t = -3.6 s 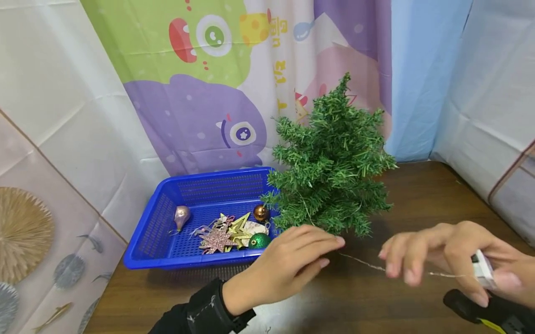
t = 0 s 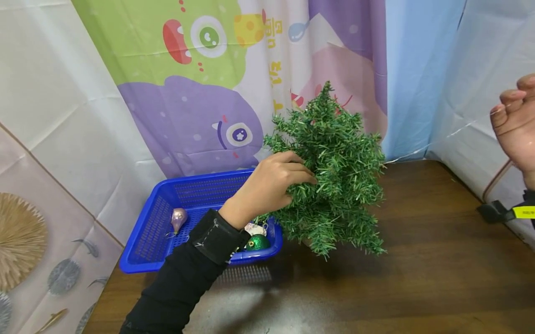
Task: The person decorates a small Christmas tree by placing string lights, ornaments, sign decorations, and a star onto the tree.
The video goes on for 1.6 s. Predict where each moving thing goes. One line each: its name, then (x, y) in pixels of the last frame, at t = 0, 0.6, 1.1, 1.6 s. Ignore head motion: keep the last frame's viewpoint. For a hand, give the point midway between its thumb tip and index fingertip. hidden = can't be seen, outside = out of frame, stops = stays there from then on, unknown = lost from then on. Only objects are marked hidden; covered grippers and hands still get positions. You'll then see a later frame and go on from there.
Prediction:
wire string lights with white battery box: (435, 144) (505, 101) hidden hidden
right hand: (534, 83) outside unknown

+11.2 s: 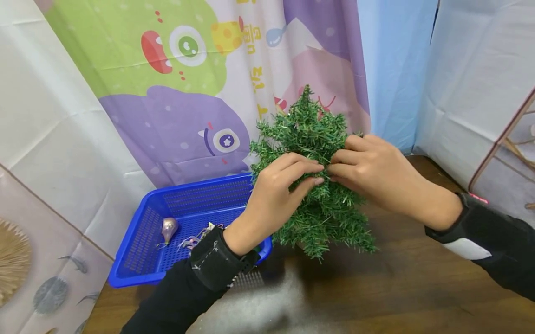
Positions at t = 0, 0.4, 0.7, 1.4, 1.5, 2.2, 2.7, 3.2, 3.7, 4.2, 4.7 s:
wire string lights with white battery box: (328, 173) (309, 184) stops
shiny copper ball ornament: hidden hidden (247, 219) (247, 219) (247, 219) (247, 219) (247, 219) (247, 219) (247, 219) (251, 218) (240, 203)
left hand: (316, 176) (290, 199) (287, 278) (304, 254) (304, 254) (299, 248) (294, 247) (292, 249) (260, 252) (247, 216) (241, 208)
right hand: (324, 173) (345, 176) (362, 253) (318, 260) (318, 260) (314, 256) (301, 263) (299, 264) (325, 263) (334, 252) (346, 255)

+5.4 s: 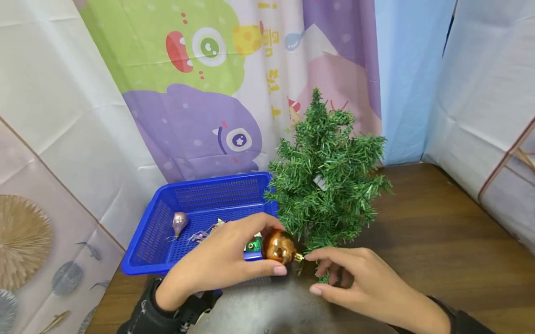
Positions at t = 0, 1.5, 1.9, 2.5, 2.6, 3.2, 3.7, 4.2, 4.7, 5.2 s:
shiny copper ball ornament: (280, 248) (317, 275) (340, 234) (346, 204) (347, 204) (345, 211) stops
left hand: (282, 245) (327, 249) (328, 203) (326, 161) (324, 161) (322, 172) (305, 183) (219, 192) (188, 201) (181, 206)
right hand: (307, 267) (330, 247) (338, 204) (342, 160) (341, 160) (341, 169) (345, 173) (362, 177) (373, 182) (378, 186)

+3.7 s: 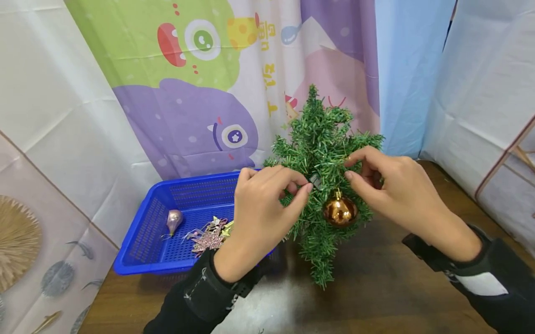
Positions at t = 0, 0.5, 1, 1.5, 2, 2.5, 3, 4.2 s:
pink teardrop ornament: (174, 220) (174, 220) (174, 220) (174, 220) (174, 220) (181, 210) (183, 208) hidden
left hand: (300, 183) (213, 191) (181, 200) (175, 204) (173, 216) (173, 210) (182, 213) unknown
right hand: (342, 172) (359, 177) (370, 182) (376, 186) (377, 195) (368, 207) (356, 216) (357, 217)

